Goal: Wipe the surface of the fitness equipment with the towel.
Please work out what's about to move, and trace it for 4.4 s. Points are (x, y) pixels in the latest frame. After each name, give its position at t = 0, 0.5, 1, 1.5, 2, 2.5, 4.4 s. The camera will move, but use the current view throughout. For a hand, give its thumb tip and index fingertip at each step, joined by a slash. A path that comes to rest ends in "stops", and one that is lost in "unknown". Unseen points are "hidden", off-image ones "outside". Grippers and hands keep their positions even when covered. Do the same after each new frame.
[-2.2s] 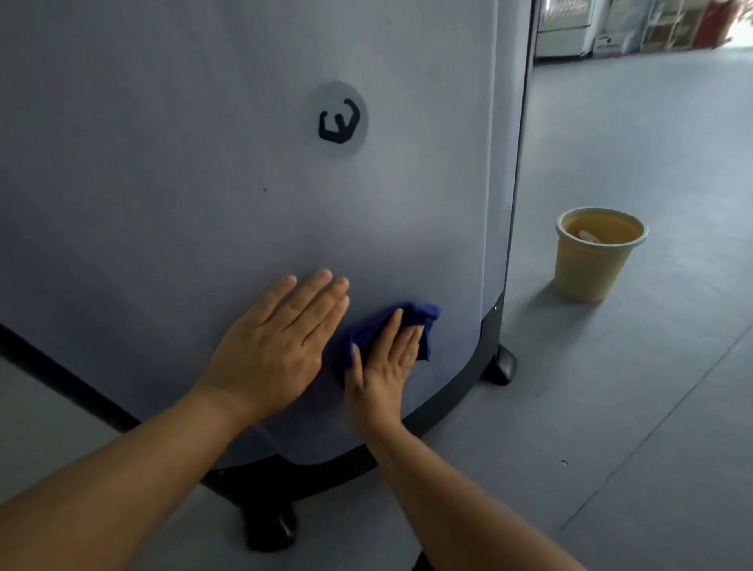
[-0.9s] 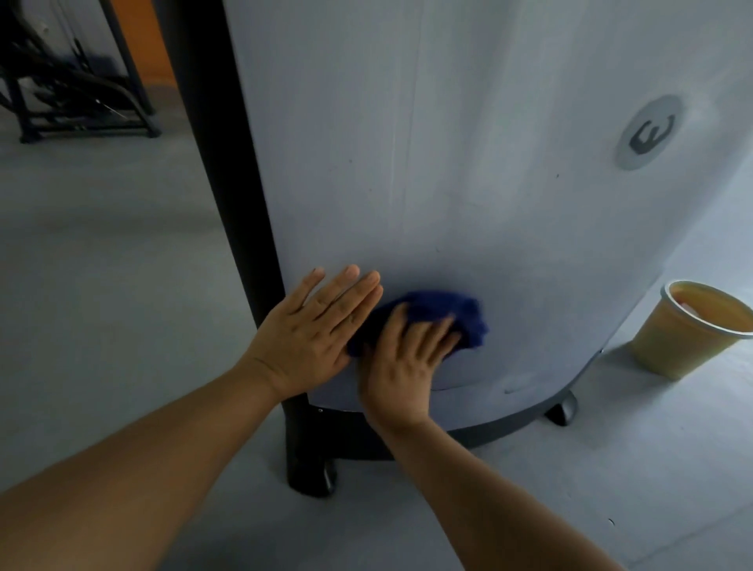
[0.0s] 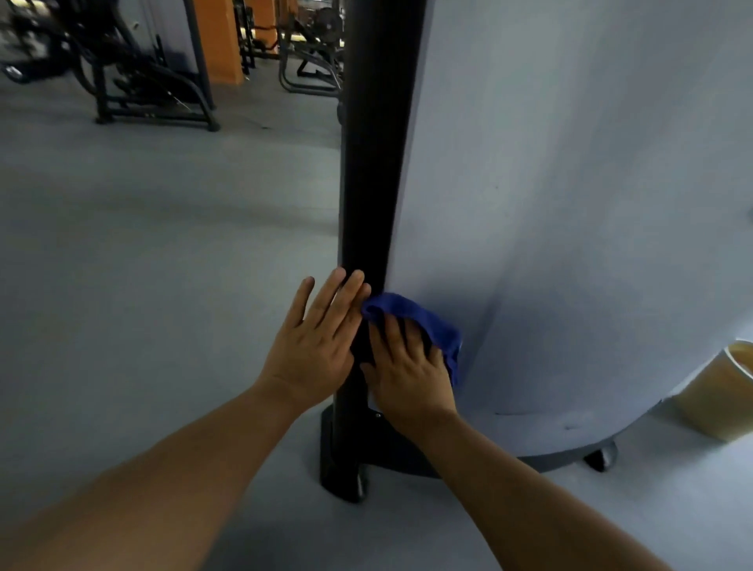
blue towel: (418, 326) (408, 368) (414, 388) (473, 402) (561, 410) (524, 425) (682, 374)
left hand: (345, 332)/(357, 282) (337, 373)/(344, 322) (363, 386)/(360, 337) (436, 414)/(436, 367) (455, 438)/(482, 399) (498, 432)/(520, 377) (585, 395)/(638, 372)
right hand: (367, 362)/(381, 313) (379, 416)/(369, 361) (408, 424)/(373, 397) (488, 441)/(449, 413) (498, 417)/(555, 395) (482, 387)/(526, 408) (701, 370)/(670, 372)

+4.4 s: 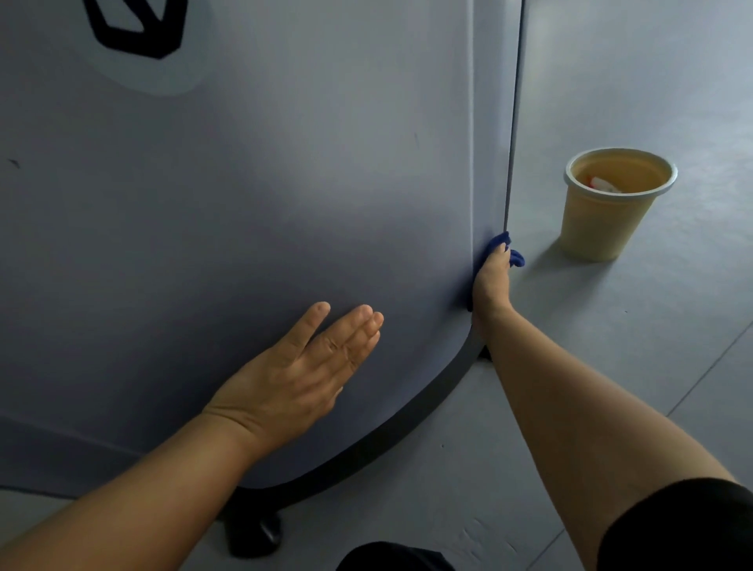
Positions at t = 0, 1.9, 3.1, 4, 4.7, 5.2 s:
blue towel: (499, 250) (495, 271) (294, 448) (138, 487) (40, 503) (90, 452)
left hand: (343, 372)/(373, 320) (278, 397)/(279, 350) (176, 551)/(188, 483) (85, 523)/(137, 518) (73, 535)/(40, 496) (160, 465)/(100, 439)
right hand: (501, 242)/(498, 248) (497, 254)/(499, 268) (298, 446)/(318, 443) (141, 474)/(163, 486) (110, 466)/(91, 477) (75, 401)/(11, 323)

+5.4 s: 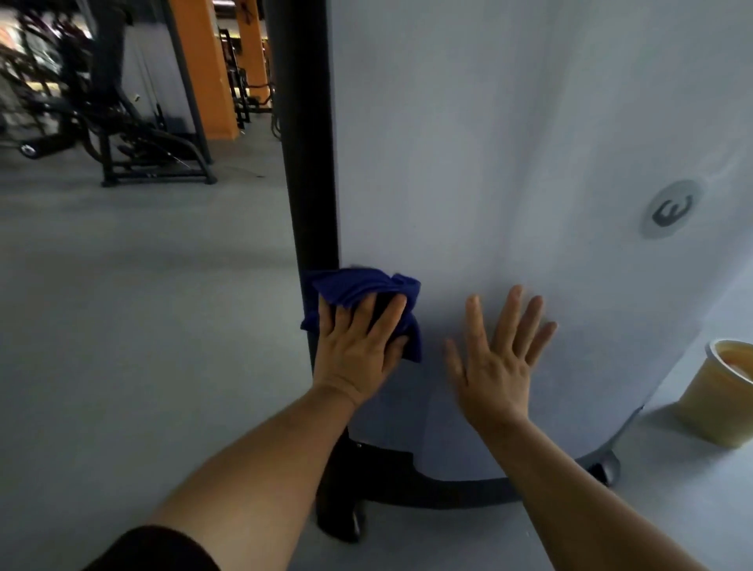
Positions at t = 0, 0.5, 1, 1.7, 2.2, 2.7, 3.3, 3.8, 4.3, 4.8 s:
blue towel: (362, 300) (382, 154) (388, 88) outside hidden hidden hidden outside outside outside
left hand: (401, 334)/(394, 287) (444, 201)/(415, 128) (448, 145)/(435, 66) outside unknown
right hand: (452, 340)/(479, 292) (474, 212)/(496, 139) (486, 241)/(499, 185) outside unknown

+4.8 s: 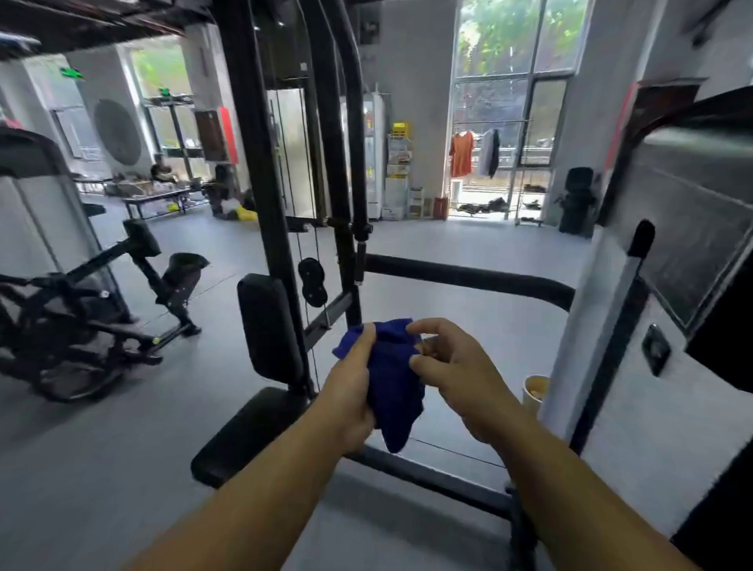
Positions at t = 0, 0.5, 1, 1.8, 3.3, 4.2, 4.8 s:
blue towel: (389, 374) (469, 330) (509, 311) (529, 279) (513, 275) (500, 280) (478, 278)
left hand: (376, 325)/(400, 339) (472, 283)/(491, 299) (528, 257)/(541, 285) (540, 268)/(551, 271) (520, 232)/(517, 234) (528, 241)/(535, 241) (516, 252)/(525, 246)
right hand: (414, 360)/(406, 332) (486, 303)/(485, 294) (532, 287)/(549, 285) (555, 250)/(539, 242) (590, 281)/(580, 275) (545, 260)/(542, 265) (512, 252)/(509, 255)

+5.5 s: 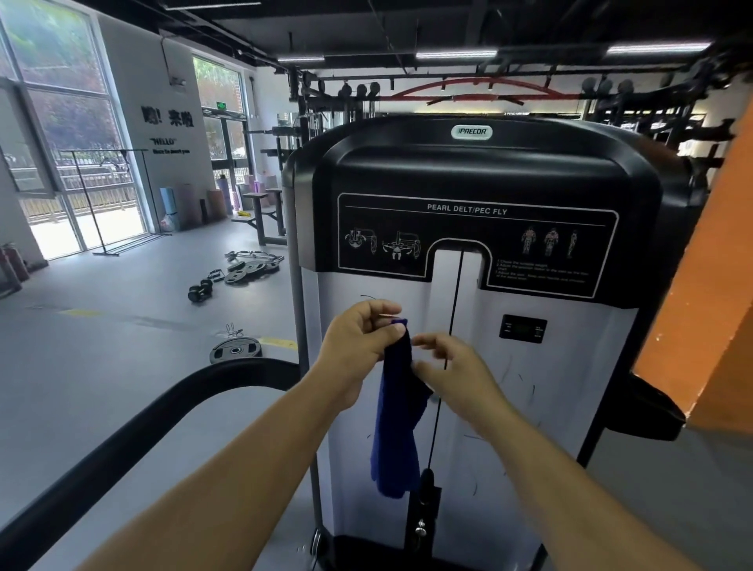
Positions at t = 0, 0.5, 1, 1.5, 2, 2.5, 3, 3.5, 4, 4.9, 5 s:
blue towel: (398, 410) (391, 388) (366, 382) (354, 376) (352, 375) (340, 387) (361, 373) (373, 374) (394, 361) (407, 304) (411, 316)
left hand: (398, 330)/(400, 313) (363, 313)/(369, 303) (352, 299)/(358, 292) (343, 303)/(347, 299) (343, 292)/(345, 287) (340, 302)/(340, 298) (324, 303)/(324, 299) (319, 289)/(334, 278) (352, 298)/(353, 279) (367, 271)/(321, 194) (376, 267)/(348, 221)
right hand: (411, 361)/(407, 346) (434, 349)/(422, 348) (419, 369)/(388, 356) (409, 366)/(405, 366) (373, 351)/(385, 302) (369, 363)/(362, 350) (403, 338)/(407, 320) (421, 293)/(422, 298) (434, 277)/(437, 264) (459, 257)/(495, 210) (440, 254)/(431, 260)

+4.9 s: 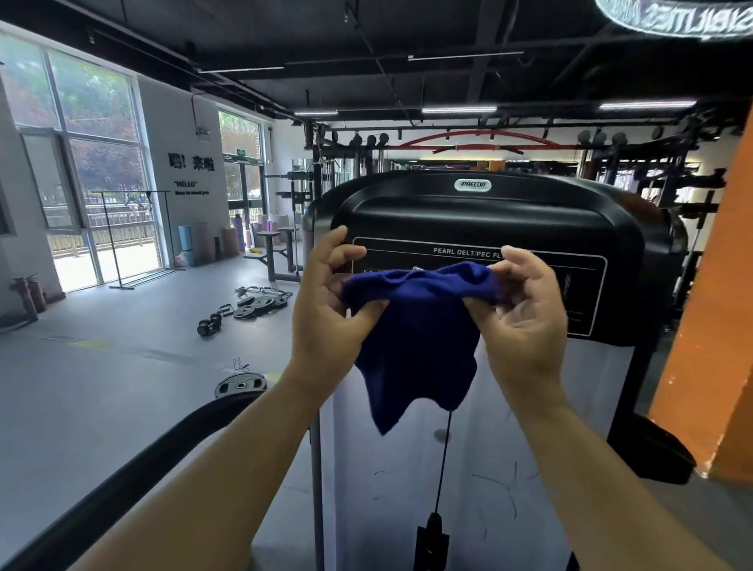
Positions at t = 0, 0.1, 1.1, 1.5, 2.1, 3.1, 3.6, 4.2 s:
blue towel: (416, 336) (420, 347) (427, 339) (424, 331) (422, 356) (397, 405) (388, 394) (362, 367)
left hand: (381, 306)/(345, 241) (388, 303)/(364, 263) (366, 321)/(390, 298) (356, 309)/(375, 301) (365, 316)/(388, 322) (357, 396)/(384, 378) (345, 365)/(380, 373) (350, 351)/(355, 352)
right hand: (462, 295)/(490, 256) (445, 293)/(437, 298) (477, 312)/(469, 286) (476, 305)/(471, 273) (474, 314)/(450, 318) (443, 355)/(422, 361) (422, 344)/(416, 336) (440, 306)/(446, 300)

